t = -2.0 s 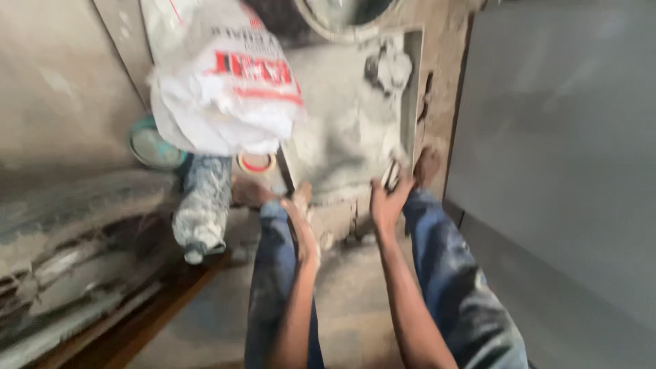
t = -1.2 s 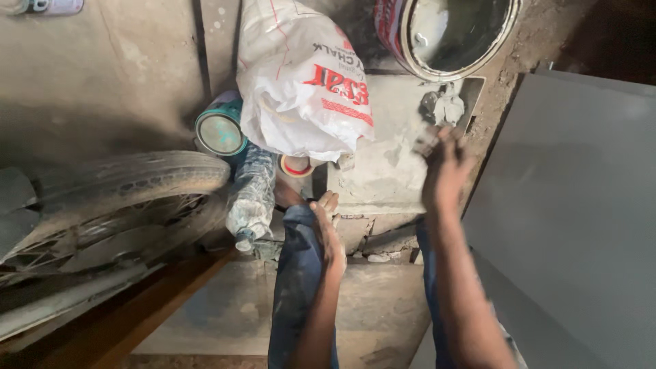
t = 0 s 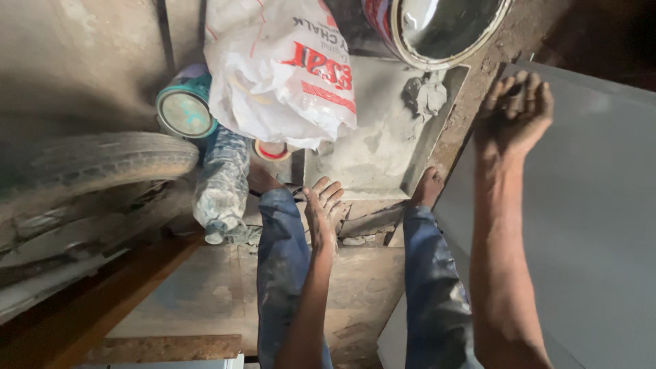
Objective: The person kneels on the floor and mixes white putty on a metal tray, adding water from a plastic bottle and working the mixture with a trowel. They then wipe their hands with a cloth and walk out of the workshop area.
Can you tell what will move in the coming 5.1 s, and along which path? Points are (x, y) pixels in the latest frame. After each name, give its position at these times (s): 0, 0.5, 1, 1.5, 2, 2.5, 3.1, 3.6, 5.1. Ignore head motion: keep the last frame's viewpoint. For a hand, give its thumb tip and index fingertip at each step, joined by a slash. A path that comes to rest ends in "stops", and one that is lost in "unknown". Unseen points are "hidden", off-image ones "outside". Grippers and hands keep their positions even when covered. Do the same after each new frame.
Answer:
putty-smeared plastic water bottle: (222, 184) (222, 184) (232, 176) (246, 178) (294, 222) (414, 256) (385, 234) (288, 219) (320, 215)
rectangular metal mixing tray: (379, 130) (379, 130) (379, 130) (379, 130) (379, 130) (379, 130) (379, 130) (379, 130) (417, 124)
left hand: (306, 190)/(327, 179) (315, 197)/(330, 188) (321, 204)/(333, 194) (325, 203)/(323, 194) (321, 233)/(309, 228) (404, 253)/(393, 231) (386, 239)/(370, 210) (322, 218)/(304, 206) (349, 224)/(328, 207)
right hand: (547, 83)/(536, 78) (304, 206)/(298, 189) (243, 241)/(228, 229) (261, 246)/(249, 236) (288, 283)/(296, 263) (420, 338)/(438, 313) (505, 203)/(477, 203) (351, 177)/(341, 185) (425, 177)/(432, 169)

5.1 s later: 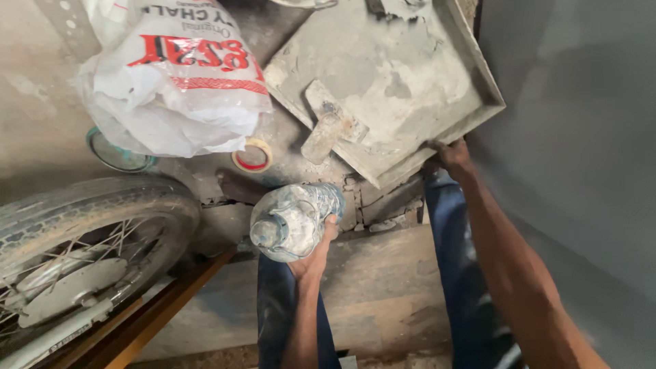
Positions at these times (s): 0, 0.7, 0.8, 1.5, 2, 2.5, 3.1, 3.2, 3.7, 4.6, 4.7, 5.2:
putty-smeared plastic water bottle: (295, 219) (306, 222) (310, 222) (428, 337) (450, 343) (450, 350) (445, 355) (439, 356) (396, 357) (405, 326) (405, 323) (436, 265)
rectangular metal mixing tray: (381, 80) (358, 90) (356, 96) (392, 92) (391, 209) (324, 285) (324, 276) stops
large open red-patterned paint can: (283, 3) (283, 3) (283, 3) (283, 3) (283, 3) (283, 3) (283, 3) (283, 3) (283, 3) (283, 3) (283, 3) outside
left hand: (333, 220)/(309, 206) (344, 221)/(329, 209) (346, 221)/(332, 209) (439, 329)/(425, 310) (446, 341)/(437, 324) (443, 348)/(441, 333) (435, 353)/(432, 335) (426, 355)/(424, 333) (419, 331)/(390, 331) (414, 306)/(394, 309) (418, 297)/(396, 298) (446, 264)/(411, 262)
right hand: (424, 138)/(433, 127) (386, 149)/(383, 155) (388, 151)/(384, 157) (438, 145)/(429, 145) (470, 224)/(454, 219) (369, 281)/(369, 280) (387, 287)/(385, 273) (382, 319)/(383, 307) outside (388, 126)/(381, 116) (340, 11)/(338, 8) outside

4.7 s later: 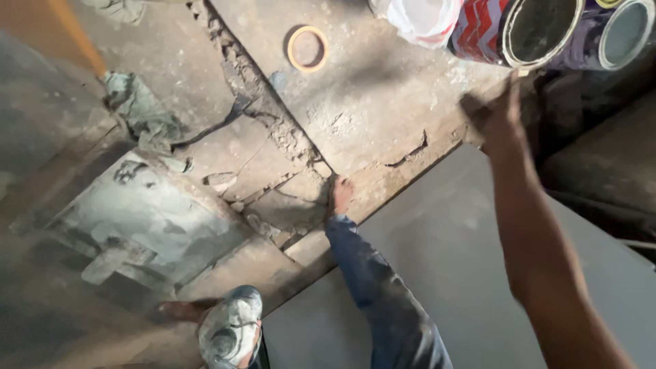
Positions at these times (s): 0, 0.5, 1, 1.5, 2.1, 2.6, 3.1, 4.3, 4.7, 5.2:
putty-smeared plastic water bottle: (231, 328) (320, 283) (232, 320) (81, 366) (74, 366) (100, 365) (97, 361) (136, 356) (120, 358) (126, 359)
wide putty trowel: (117, 257) (117, 257) (117, 257) (117, 257) (117, 257) (122, 238) (187, 219) (167, 183) (146, 200) (139, 172)
large open red-patterned paint can: (518, 29) (479, 48) (306, 199) outside outside stops
lump of greyish-white putty: (135, 174) (135, 174) (135, 174) (135, 174) (135, 174) (135, 174) (135, 174) (135, 174) (112, 189) hidden
left hand: (268, 307)/(247, 293) (326, 286)/(299, 266) (246, 321)/(211, 305) (87, 361)/(76, 348) outside/(77, 344) (120, 353)/(115, 345) (89, 364)/(115, 340) (168, 345)/(148, 334) (146, 348)/(138, 335) (115, 366)/(138, 340)
right hand: (491, 82)/(466, 82) (492, 58)/(474, 56) (335, 200)/(333, 211) (78, 222)/(90, 226) (12, 227)/(60, 198) (107, 242)/(145, 229) (176, 204)/(185, 208) (162, 174)/(175, 178) (162, 219)/(161, 197) (147, 188)/(136, 169)

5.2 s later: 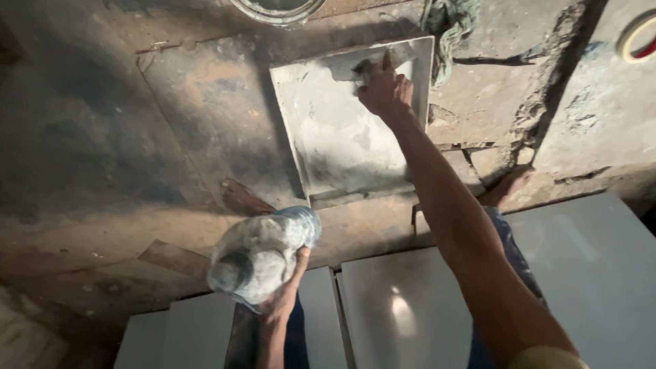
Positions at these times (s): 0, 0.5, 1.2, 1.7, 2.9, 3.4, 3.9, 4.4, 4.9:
putty-smeared plastic water bottle: (262, 254) (285, 258) (285, 255) (288, 263) (315, 251) (387, 257) (398, 234) (378, 175) (378, 162)
wide putty trowel: (379, 68) (362, 82) (362, 126) (355, 110) (343, 133) stops
lump of greyish-white putty: hidden hidden (363, 95) (348, 93) stops
left hand: (256, 257)/(271, 239) (288, 257)/(309, 242) (300, 257)/(298, 243) (270, 261)/(303, 245) (336, 257)/(309, 234) (399, 265)/(363, 228) (415, 246)/(379, 217) (398, 181)/(365, 165) (399, 170)/(362, 158)
right hand: (363, 87)/(362, 60) (348, 88)/(351, 75) (357, 130)/(370, 112) (350, 137)/(347, 110) (348, 179)/(352, 156) (385, 235)/(404, 214) (396, 190)/(403, 182) (360, 118)/(363, 112) (361, 102)/(363, 97)

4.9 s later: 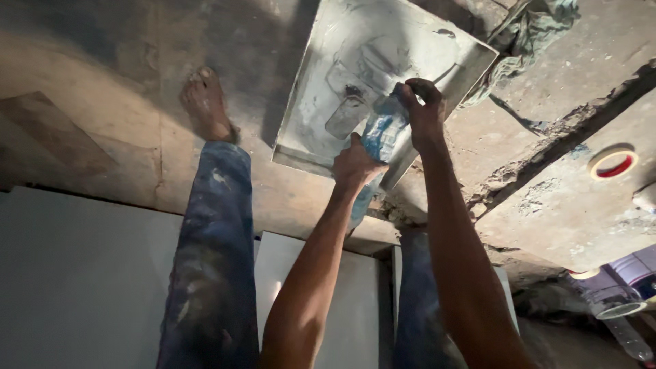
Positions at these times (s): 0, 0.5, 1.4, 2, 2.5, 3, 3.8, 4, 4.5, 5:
putty-smeared plastic water bottle: (376, 149) (360, 131) (348, 182) outside (240, 34) (225, 13) stops
wide putty trowel: (350, 100) (350, 100) (350, 100) (350, 100) (350, 100) (350, 100) (360, 120) (376, 111) (378, 108) (414, 88)
lump of greyish-white putty: (384, 59) (384, 59) (384, 59) (384, 59) (384, 59) (384, 59) (384, 59) (384, 59) (393, 69) (382, 84)
left hand: (388, 168)/(356, 137) (376, 156)/(343, 128) (350, 194)/(328, 152) outside (272, 61)/(197, 19) (271, 93)/(175, 27) (303, 217)/(308, 195) (308, 208)/(313, 188) (315, 197)/(321, 176) (312, 197)/(316, 170)
right hand: (399, 78)/(400, 75) (386, 63)/(389, 56) (369, 193)/(398, 188) outside outside (432, 58)/(427, 75) (333, 126)/(365, 108) (356, 123)/(372, 104) (362, 103)/(373, 96) (381, 82)/(387, 65)

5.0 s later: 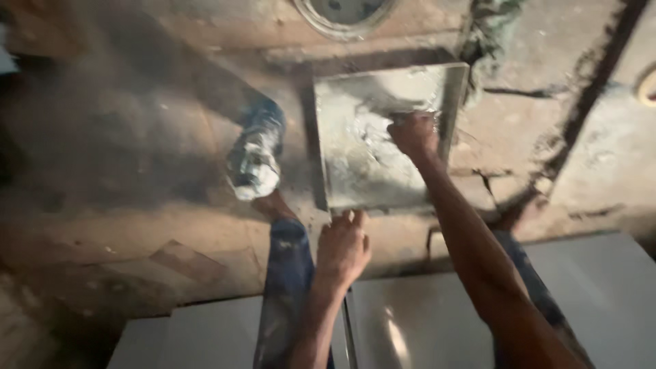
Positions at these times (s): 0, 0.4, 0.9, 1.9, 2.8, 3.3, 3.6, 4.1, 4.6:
wide putty trowel: (410, 119) (408, 120) (380, 124) (414, 147) (422, 104) (397, 165) (389, 153) (372, 136) (380, 162)
lump of greyish-white putty: (381, 131) hidden hidden (406, 131) (388, 118) (378, 118) (377, 123) (378, 116) (373, 117)
right hand: (381, 128)/(381, 113) (377, 135)/(378, 118) (368, 152)/(361, 138) (421, 131)/(406, 127) (411, 109)/(406, 106) (403, 169)/(391, 167) (403, 141)/(389, 138) (368, 167)/(373, 165) (377, 179)/(370, 155)

